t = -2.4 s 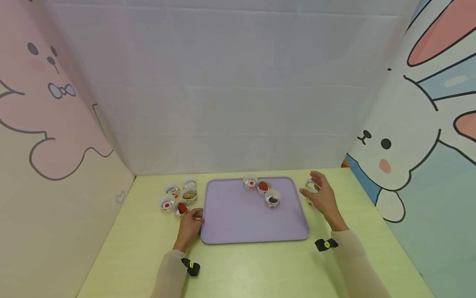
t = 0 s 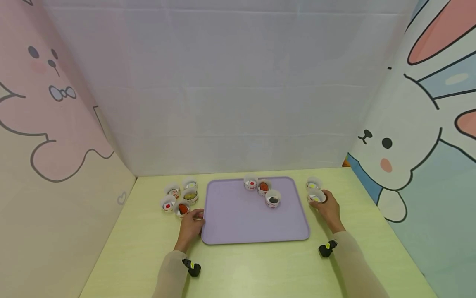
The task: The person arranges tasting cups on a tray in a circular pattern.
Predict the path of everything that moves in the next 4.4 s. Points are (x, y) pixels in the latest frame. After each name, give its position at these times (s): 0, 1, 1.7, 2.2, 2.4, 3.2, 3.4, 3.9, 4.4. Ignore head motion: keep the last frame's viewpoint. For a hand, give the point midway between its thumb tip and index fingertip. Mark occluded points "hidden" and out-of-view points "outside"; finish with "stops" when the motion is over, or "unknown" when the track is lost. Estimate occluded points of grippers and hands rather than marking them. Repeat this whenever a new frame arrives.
tasting cup with yellow-topped cake: (317, 197) (316, 195) (299, 202) (290, 207) (287, 209) (279, 213) (278, 212) (275, 212) (274, 213)
right hand: (315, 197) (315, 194) (297, 201) (288, 207) (285, 209) (277, 213) (277, 213) (274, 213) (278, 211)

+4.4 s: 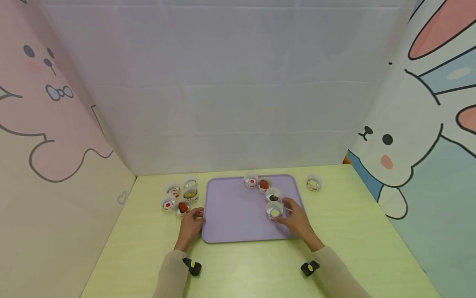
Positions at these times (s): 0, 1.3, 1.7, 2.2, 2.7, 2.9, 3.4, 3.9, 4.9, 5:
right hand: (278, 210) (318, 175) (323, 172) (324, 171) (319, 176) (317, 178) (313, 180) (313, 182) (318, 177) (318, 177)

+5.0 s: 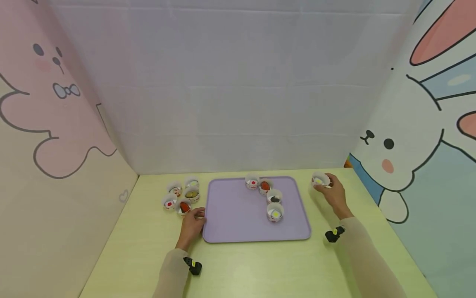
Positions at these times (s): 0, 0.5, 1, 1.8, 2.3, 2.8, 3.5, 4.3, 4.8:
tasting cup with yellow-topped cake: (321, 181) (319, 181) (310, 185) (290, 200) (279, 210) (274, 218) (269, 225) stops
right hand: (320, 179) (317, 180) (307, 185) (287, 200) (277, 211) (272, 219) (266, 227) stops

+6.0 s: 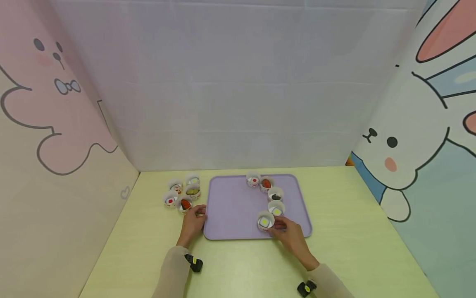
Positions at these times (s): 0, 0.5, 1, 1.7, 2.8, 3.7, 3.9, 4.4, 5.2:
left hand: (205, 211) (205, 212) (205, 211) (205, 212) (205, 212) (200, 209) (192, 204) (174, 197) (159, 198)
right hand: (270, 225) (279, 215) (296, 200) (305, 201) stops

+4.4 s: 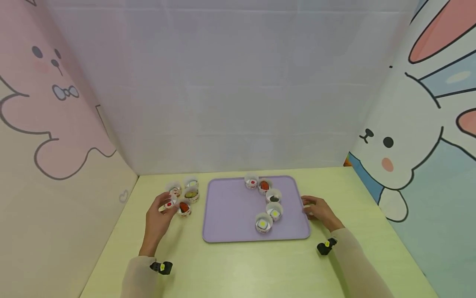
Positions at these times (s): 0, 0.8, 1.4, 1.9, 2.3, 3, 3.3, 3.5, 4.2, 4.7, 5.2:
tasting cup with red-dotted white cake: (169, 204) (169, 204) (169, 204) (170, 202) (168, 202) (161, 198) (165, 193) (170, 192) (195, 198) (212, 206) (228, 213)
left hand: (172, 200) (158, 201) (163, 202) (168, 202) (167, 201) (160, 196) (164, 193) (168, 192) (195, 198) (212, 206) (227, 213)

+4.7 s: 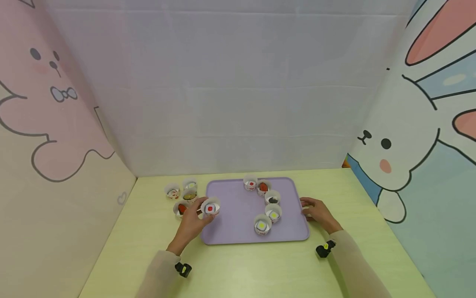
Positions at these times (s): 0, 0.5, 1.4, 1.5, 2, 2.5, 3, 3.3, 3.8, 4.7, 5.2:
tasting cup with red-dotted white cake: (210, 208) (226, 215) (241, 221) stops
left hand: (211, 208) (226, 214) (243, 220) (243, 220) (243, 221) (238, 216) (226, 207) (215, 203) (194, 203) (180, 203) (180, 205)

